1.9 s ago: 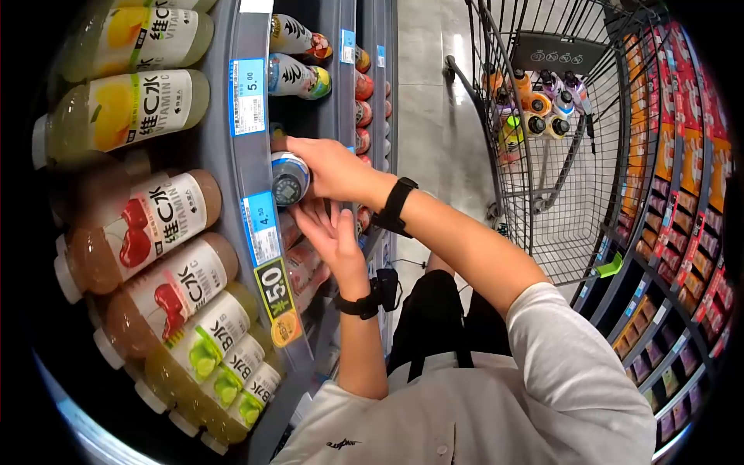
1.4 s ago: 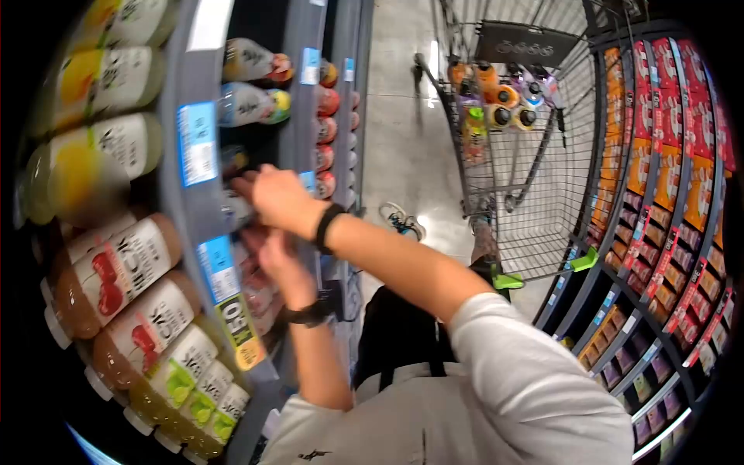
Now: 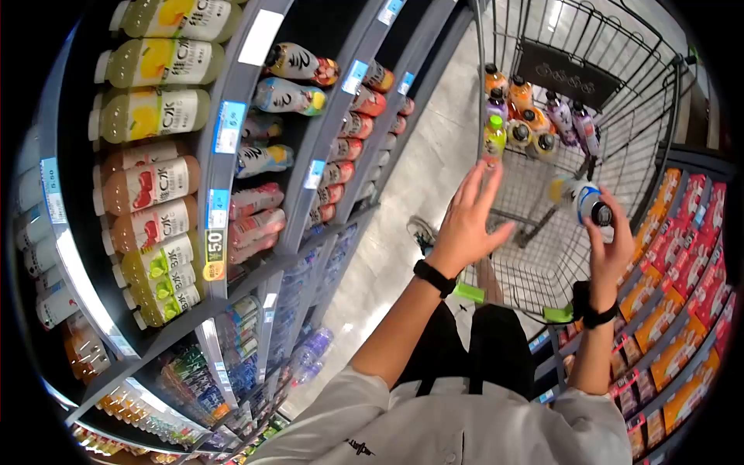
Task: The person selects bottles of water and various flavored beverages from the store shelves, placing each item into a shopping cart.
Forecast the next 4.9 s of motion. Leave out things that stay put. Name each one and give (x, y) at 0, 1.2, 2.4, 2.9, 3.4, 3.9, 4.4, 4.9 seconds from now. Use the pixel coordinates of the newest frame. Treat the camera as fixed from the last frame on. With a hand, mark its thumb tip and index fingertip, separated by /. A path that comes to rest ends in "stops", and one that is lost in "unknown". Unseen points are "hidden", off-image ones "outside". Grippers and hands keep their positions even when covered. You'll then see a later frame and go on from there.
wire shopping cart: (558, 174) (558, 174) (555, 155) (558, 109) stops
blue-label bottle with black cap: (581, 199) (269, 150) (276, 128) stops
green-capped bottle: (494, 137) (494, 137) (493, 126) (525, 161) (457, 185) (329, 152) (343, 19) (292, 35)
left hand: (506, 222)/(497, 169) (295, 165)/(281, 148) (501, 176)/(487, 133) (506, 149)/(489, 109) (456, 204)/(443, 137) (329, 150)/(315, 124) (330, 136)/(323, 110) (360, 111)/(359, 89)
right hand: (589, 212)/(602, 191) (279, 154)/(271, 123) (489, 125)/(498, 113) (527, 161)/(533, 152) (443, 211)/(441, 181) (314, 169)/(328, 122) (321, 34)/(355, 5) (291, 45)/(295, 26)

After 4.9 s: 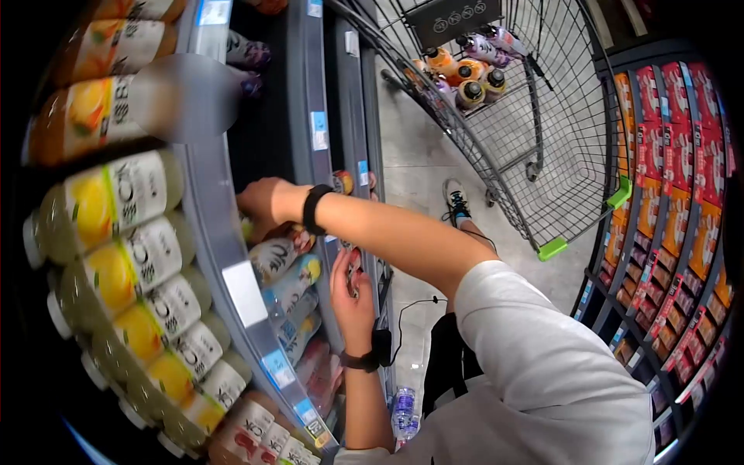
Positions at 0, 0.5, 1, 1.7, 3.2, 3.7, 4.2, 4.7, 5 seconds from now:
wire shopping cart: (511, 116) (511, 116) (511, 116) (507, 94) (484, 120) stops
yellow-and-white bottle with black cap: (470, 94) (470, 94) (470, 94) (473, 98) (473, 261) (382, 320) (421, 291) (382, 240) (358, 254)
yellow-and-white bottle with black cap: (494, 85) (494, 85) (494, 85) (496, 89) (515, 221) (434, 325) (469, 302) (380, 180) (284, 159)
left hand: (362, 271)/(346, 248) (372, 241)/(368, 232) (429, 202)/(414, 182) (468, 145)/(435, 106) (481, 259)/(470, 224) (408, 343)/(408, 307) (430, 328)/(447, 287) (393, 257)/(392, 225) (386, 252)/(370, 240)
right hand: (253, 241)/(239, 212) (235, 261)/(219, 253) (457, 123)/(444, 116) (475, 104)/(484, 86) (485, 287)/(517, 263) (434, 382)/(434, 380) (455, 342)/(460, 334) (373, 206)/(367, 163) (290, 190)/(279, 137)

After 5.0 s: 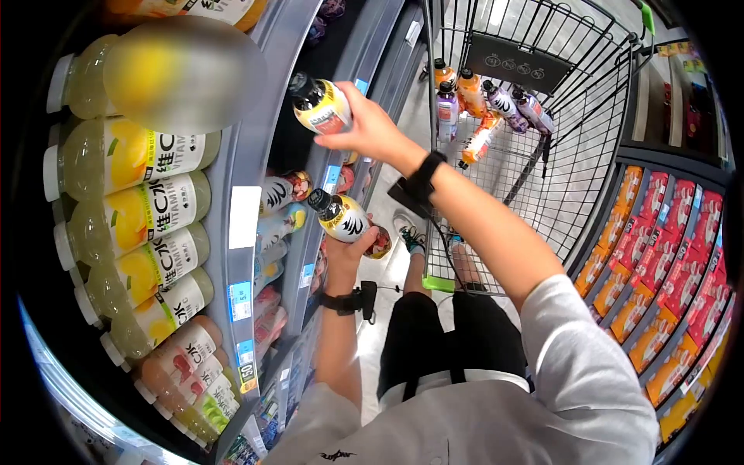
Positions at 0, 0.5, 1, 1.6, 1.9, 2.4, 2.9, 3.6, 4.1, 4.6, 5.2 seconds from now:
wire shopping cart: (506, 151) (506, 151) (506, 151) (506, 151) (506, 151) (504, 144) (518, 107) (519, 99) (526, 96) stops
yellow-and-white bottle with black cap: (346, 221) (335, 197) (322, 159) (285, 147) (294, 146) stops
yellow-and-white bottle with black cap: (324, 110) (295, 95) (302, 94) stops
purple-label bottle with black cap: (446, 113) (446, 113) (446, 113) (446, 113) (446, 113) (446, 113) (446, 113) (472, 65) outside (327, 21) (342, 13)
left hand: (376, 228)/(365, 212) (369, 192)/(349, 183) (337, 152)/(310, 144) (318, 160)/(285, 150) (354, 183)/(325, 160) (435, 200)/(426, 182) (446, 145)/(433, 122) (455, 136)/(436, 109) (454, 108)/(441, 85) (334, 80)/(326, 75) (367, 59)/(350, 55)
right hand: (319, 140)/(329, 89) (289, 113)/(284, 74) (328, 187)/(314, 141) (290, 164)/(283, 125) (307, 153)/(302, 125) (465, 284)/(467, 272) (488, 144)/(484, 121) (468, 73)/(477, 60) (471, 19)/outside (342, 35)/(344, 5) (525, 43)/(526, 41)

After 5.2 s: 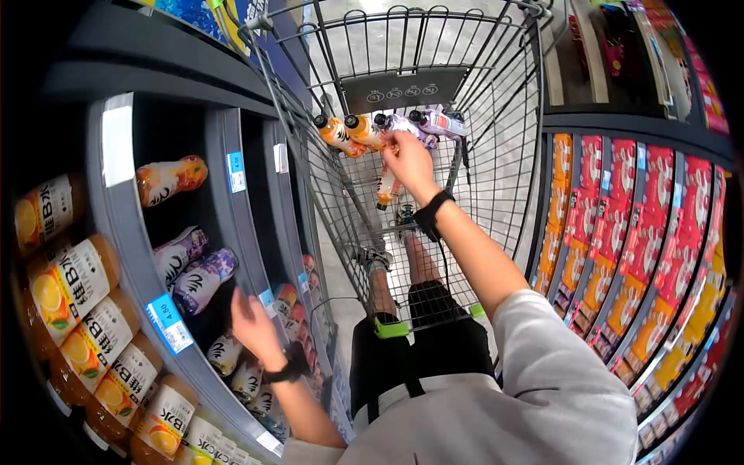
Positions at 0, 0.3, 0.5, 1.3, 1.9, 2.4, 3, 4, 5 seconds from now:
wire shopping cart: (413, 174) (413, 174) (408, 158) (419, 160) (423, 154) stops
purple-label bottle with black cap: (406, 129) (406, 129) (406, 123) (424, 125) (434, 176) (267, 268) (195, 243) stops
purple-label bottle with black cap: (439, 122) (439, 122) (439, 122) (439, 122) (439, 122) (439, 122) (439, 122) (431, 113) (368, 271)
left hand: (252, 294)/(238, 285) (369, 240)/(331, 223) (350, 232)/(334, 210) (356, 232)/(337, 207) (378, 250)/(376, 240) (277, 270)/(217, 253) (235, 275)/(188, 265) (346, 172)/(341, 139) (362, 296)/(333, 240)
right hand: (387, 145)/(388, 135) (398, 132)/(398, 105) (401, 109)/(399, 101) (430, 145)/(435, 121) (428, 188)/(426, 192) (267, 268)/(244, 240) (216, 246)/(198, 221) (432, 105)/(428, 95) (359, 294)/(325, 254)

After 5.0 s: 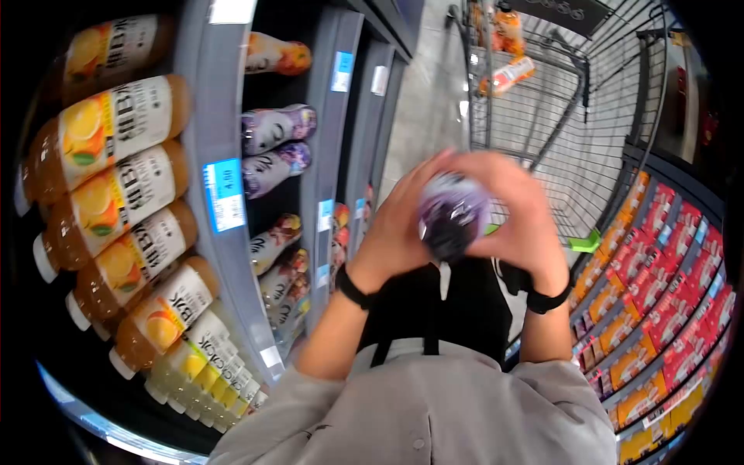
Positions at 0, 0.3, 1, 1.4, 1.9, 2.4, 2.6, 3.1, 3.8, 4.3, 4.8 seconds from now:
wire shopping cart: (541, 116) (541, 116) (541, 116) (575, 73) (577, 61) (562, 54) stops
purple-label bottle with black cap: (452, 212) (310, 252) (279, 205) stops
orange-label bottle with black cap: (508, 77) (508, 77) (508, 77) (508, 77) (508, 77) (513, 58) (526, 54) (472, 102) (284, 9) (294, 4) outside
orange-label bottle with black cap: (509, 30) (509, 30) (509, 30) (509, 30) (509, 30) (509, 30) (509, 30) (509, 30) (509, 30) (509, 30) (511, 12)
left hand: (453, 230)/(445, 163) (328, 246)/(314, 227) (297, 197)/(285, 196) (303, 221)/(292, 212) (518, 93)/(485, 64) (530, 108)/(511, 70) (518, 99)/(510, 75) (485, 115)/(457, 83) (324, 14)/(315, 12) outside/(304, 18) outside/(279, 3)
right hand: (461, 224)/(452, 166) (324, 264)/(294, 235) (342, 211)/(331, 185) (497, 196)/(527, 169) (511, 114)/(509, 107) (495, 65)/(489, 58) (521, 58)/(525, 41) (481, 88)/(459, 11) (292, 24)/outside (382, 13)/outside (504, 18)/(518, 4)

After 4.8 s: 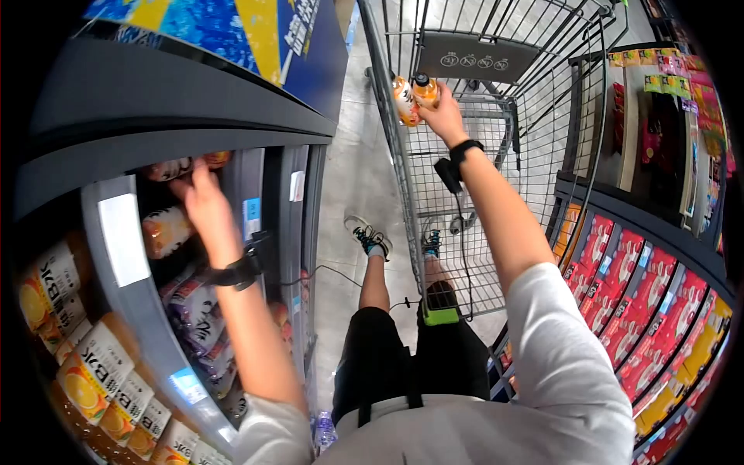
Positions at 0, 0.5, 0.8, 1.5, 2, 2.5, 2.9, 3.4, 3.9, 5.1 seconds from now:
orange-label bottle with black cap: (427, 93) (421, 103) (467, 135) (223, 278) (196, 235) (167, 230) (182, 203) (185, 197) stops
orange-label bottle with black cap: (405, 101) (405, 101) (405, 101) (405, 101) (405, 101) (405, 101) (405, 101) (390, 90) (446, 132) (195, 249)
orange-label bottle with black cap: (167, 230) (167, 230) (167, 230) (190, 229) hidden hidden hidden hidden hidden hidden
left hand: (195, 154)/(177, 158) (394, 240)/(381, 211) (441, 215)/(427, 190) (202, 235)/(187, 238) (164, 192)/(173, 181) (231, 228)/(213, 210) (220, 208)/(200, 199) (213, 206)/(202, 202) (399, 251)/(392, 222) (204, 239)/(193, 234)
right hand: (418, 106)/(435, 83) (412, 105)/(420, 86) (458, 136)/(470, 113) (241, 284)/(208, 242) (216, 245)/(189, 203) (194, 253)/(180, 222) (196, 248)/(189, 230) (392, 86)/(394, 78) (447, 129)/(460, 115) (208, 275)/(196, 229)

